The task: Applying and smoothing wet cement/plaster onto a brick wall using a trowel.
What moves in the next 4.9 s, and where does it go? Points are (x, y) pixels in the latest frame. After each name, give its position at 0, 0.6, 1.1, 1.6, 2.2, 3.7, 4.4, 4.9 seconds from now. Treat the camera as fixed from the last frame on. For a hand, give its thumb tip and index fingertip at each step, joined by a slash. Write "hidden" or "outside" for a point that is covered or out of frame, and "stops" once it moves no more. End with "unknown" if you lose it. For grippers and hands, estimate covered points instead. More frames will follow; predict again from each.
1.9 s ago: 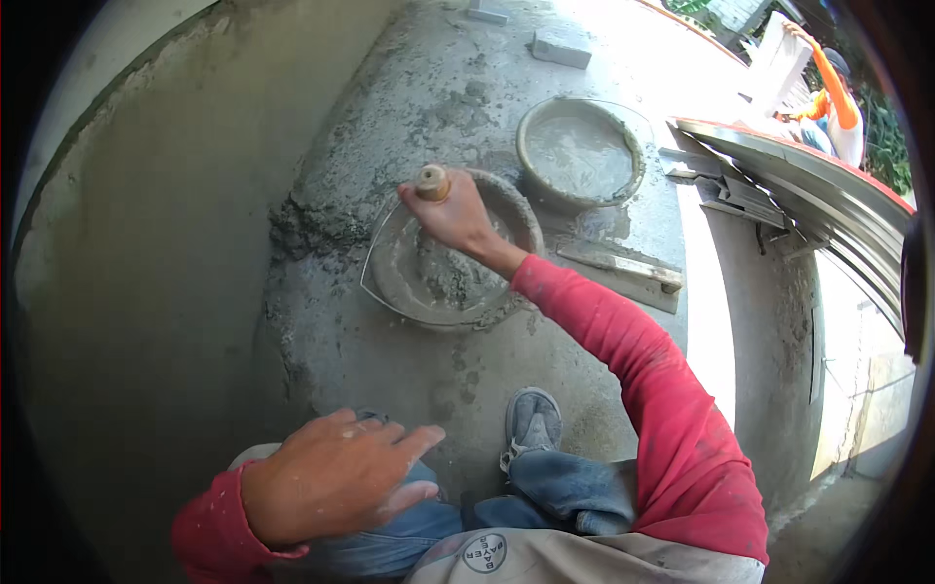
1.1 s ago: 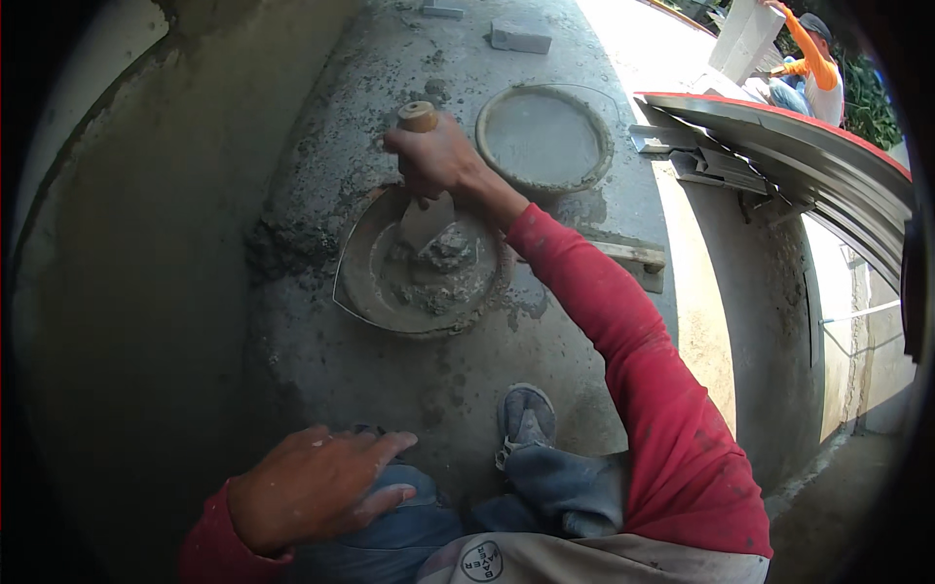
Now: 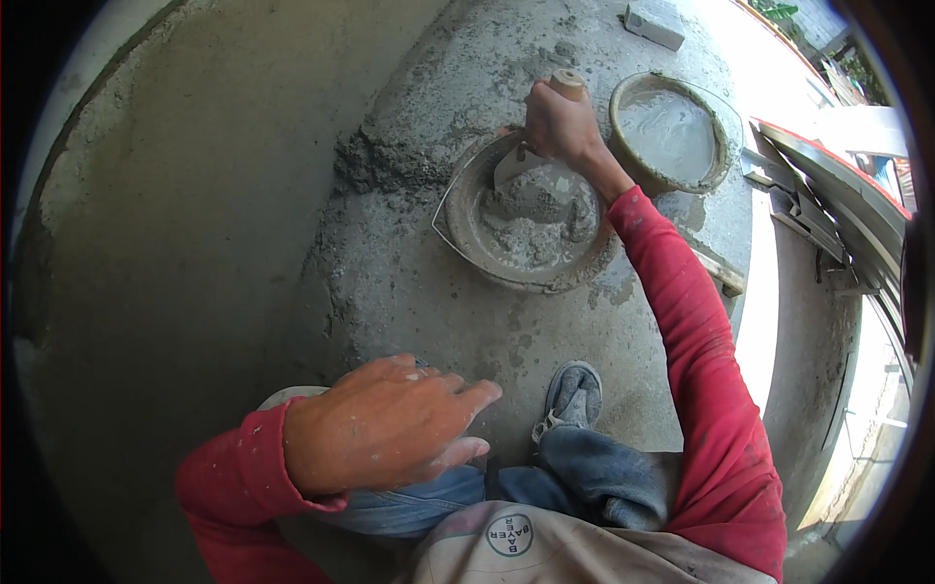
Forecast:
wooden-handled steel trowel: (532, 146) (538, 175) (529, 145) (556, 186) (534, 146) (538, 182) (571, 149) (530, 116)
left hand: (473, 453)/(482, 391) (481, 462)/(492, 397) (479, 458)/(490, 393) (472, 465)/(488, 402) (471, 465)/(483, 401) (476, 472)/(489, 410) (465, 474)/(475, 413) (471, 473)/(483, 410)
right hand: (529, 86)/(534, 103) (504, 126)/(516, 135) (501, 101)/(509, 114) (557, 122)/(564, 136) (508, 110)/(523, 120) (517, 114)/(533, 132) (582, 92)/(586, 111) (529, 78)/(540, 97)

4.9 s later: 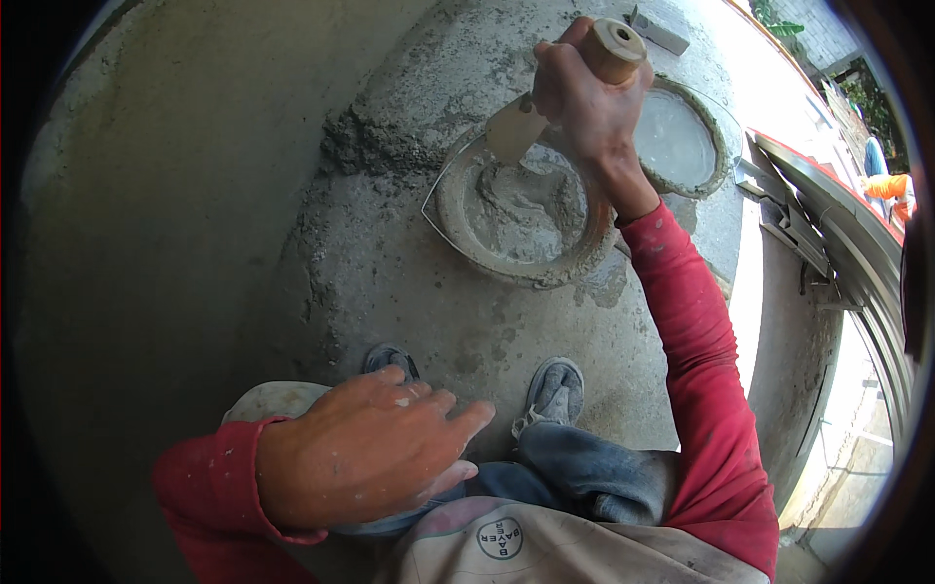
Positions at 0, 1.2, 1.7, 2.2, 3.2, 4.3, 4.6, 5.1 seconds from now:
wooden-handled steel trowel: (538, 105) (545, 146) (568, 177) (549, 139) (552, 115) (546, 144) (567, 166) (542, 122)
left hand: (460, 475)/(473, 410) (454, 451)/(401, 445) (449, 471)/(473, 416) (453, 458)/(437, 416) (458, 461)/(459, 401) (453, 466)/(455, 405) (450, 472)/(454, 412) (459, 473)/(463, 413)
right hand: (540, 67)/(550, 87) (543, 81)/(550, 94) (579, 97)/(593, 113) (533, 87)/(538, 104) (559, 77)/(563, 93) (544, 82)/(546, 93) (583, 107)/(592, 126) (538, 85)/(548, 100)

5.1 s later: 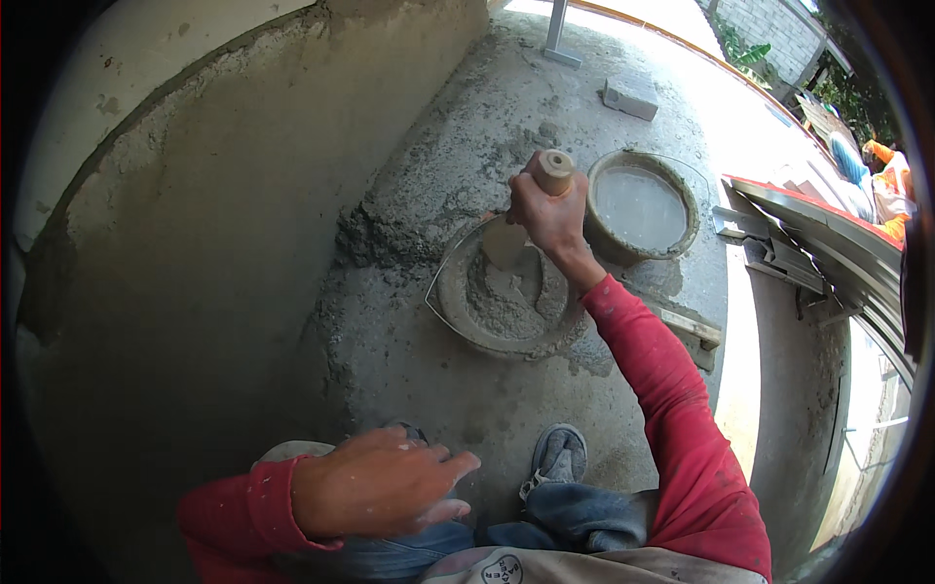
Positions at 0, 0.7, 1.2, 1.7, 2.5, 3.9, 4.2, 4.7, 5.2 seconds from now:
wooden-handled steel trowel: (519, 216) (552, 247) (503, 216) (564, 244) (484, 253) (544, 246) (513, 270) (520, 233) (541, 235)
left hand: (459, 513)/(462, 464) (449, 520)/(454, 473) (457, 504)/(462, 455) (455, 516)/(461, 469) (462, 511)/(465, 462) (450, 526)/(459, 478) (454, 519)/(462, 472) (458, 518)/(462, 470) (447, 532)/(457, 485)
right hand: (513, 184)/(523, 196) (559, 192)/(577, 204) (502, 190)/(511, 203) (573, 183)/(584, 204) (463, 240)/(480, 241) (549, 177)/(562, 198) (487, 231)/(499, 237) (508, 198)/(517, 211) (541, 173)/(556, 187)

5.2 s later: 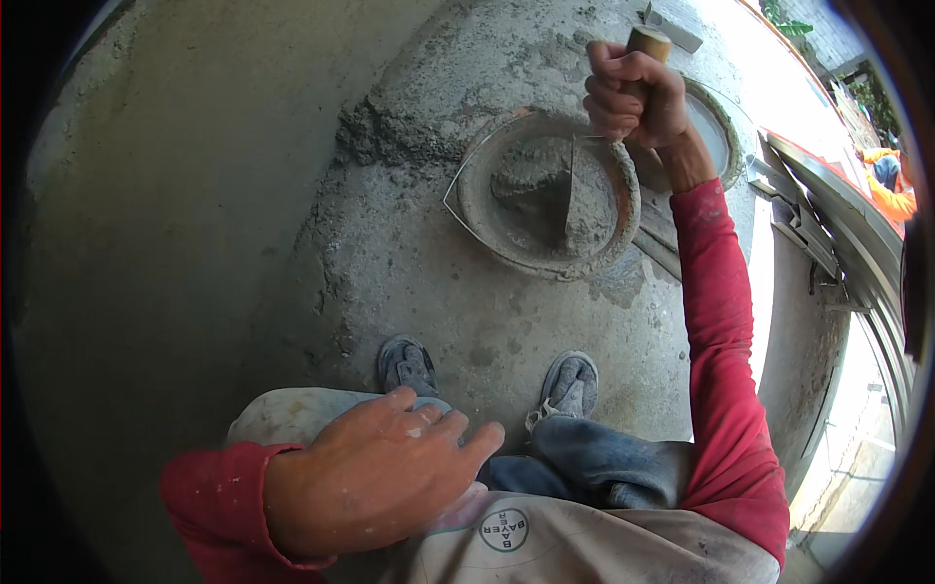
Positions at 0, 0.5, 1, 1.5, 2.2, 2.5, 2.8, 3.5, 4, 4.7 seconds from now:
wooden-handled steel trowel: (593, 139) (561, 101) (582, 153) (550, 113) (588, 159) (664, 163) (678, 188) (603, 232) (531, 135) (289, 47)
left hand: (467, 488)/(480, 431) (480, 478)/(495, 420) (471, 479)/(482, 419) (493, 455)/(502, 399) (564, 446)/(574, 393) (551, 446)/(556, 404) (525, 494)/(567, 438) (533, 520)/(582, 476) (511, 516)/(555, 459) (444, 501)/(449, 432)
right hand: (603, 68)/(616, 89) (566, 69)/(573, 83) (580, 100)/(590, 109) (545, 79)/(554, 99) (605, 164)/(610, 154) (652, 174)/(657, 162) (687, 206)/(710, 220) (610, 252)/(608, 289) (556, 153)/(522, 167) (265, 88)/(273, 78)

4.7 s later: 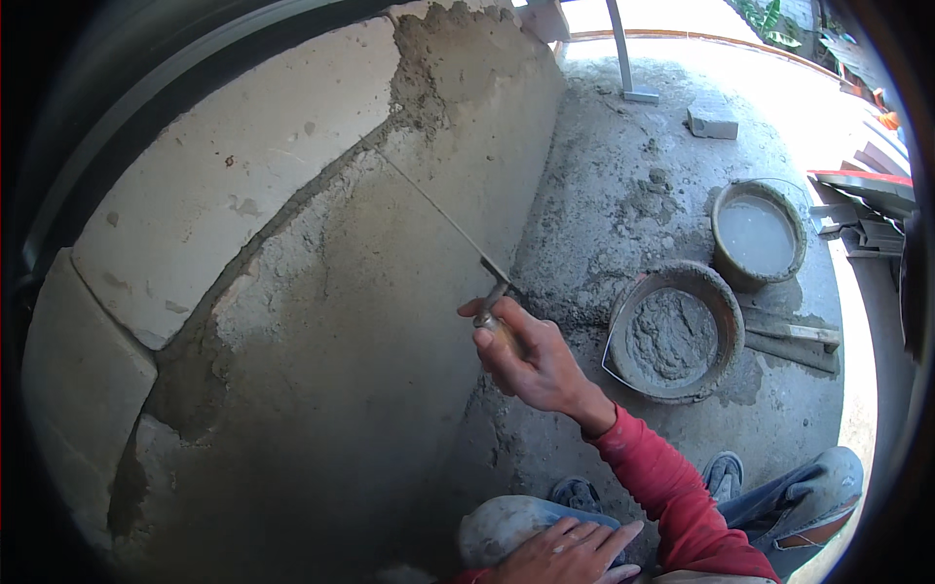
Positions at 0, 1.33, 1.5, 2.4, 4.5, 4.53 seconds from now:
wooden-handled steel trowel: (491, 274) (667, 191) (581, 95) (696, 356) (687, 360) (683, 359)
left hand: (630, 571)/(633, 523) outside/(650, 562) outside/(633, 566) outside/(686, 555) outside/(663, 578) outside/(663, 576)
right hand: (486, 309)/(479, 296) (657, 223)/(620, 216) (520, 119)/(532, 110) (681, 358)/(698, 376) (698, 374)/(692, 400) (696, 367)/(686, 393)

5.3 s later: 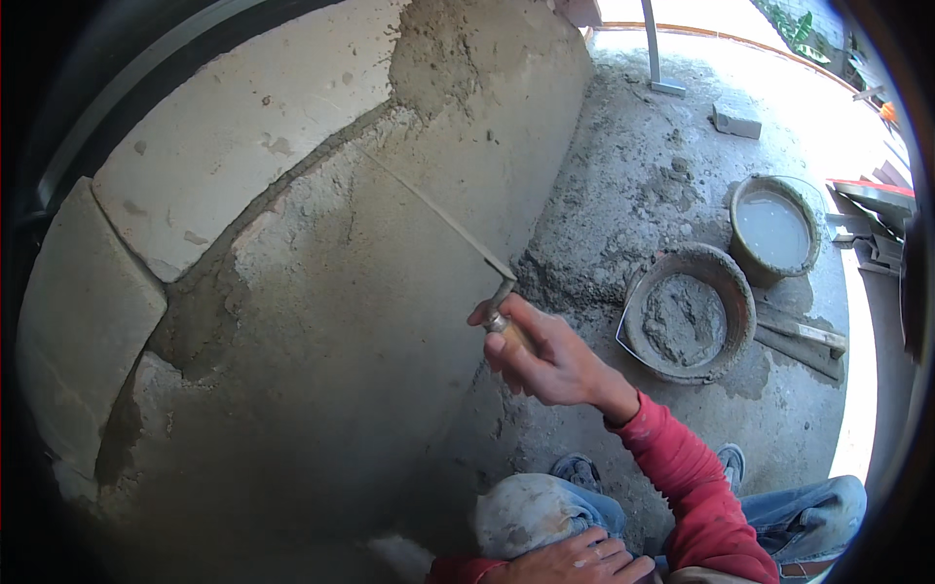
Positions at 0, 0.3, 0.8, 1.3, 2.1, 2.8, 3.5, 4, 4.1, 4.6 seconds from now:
wooden-handled steel trowel: (497, 274) (742, 300) (714, 352) (698, 188) (755, 312) (671, 303) (538, 233) (702, 339) (709, 340) (696, 261)
left hand: outside/(633, 569) outside/(655, 573) outside/(667, 566) outside/(647, 572) outside/(649, 576) (657, 581)/(664, 562) outside/(644, 564) (657, 582)/(649, 572) (658, 582)/(652, 574) outside/(663, 570)
right hand: (507, 316)/(490, 313) (748, 312)/(764, 339) (723, 357)/(723, 388) (654, 224)/(637, 198) (745, 320)/(764, 350) (688, 318)/(666, 335) (554, 292)/(553, 285) (698, 345)/(712, 347) (707, 343)/(718, 360) (708, 291)/(679, 292)

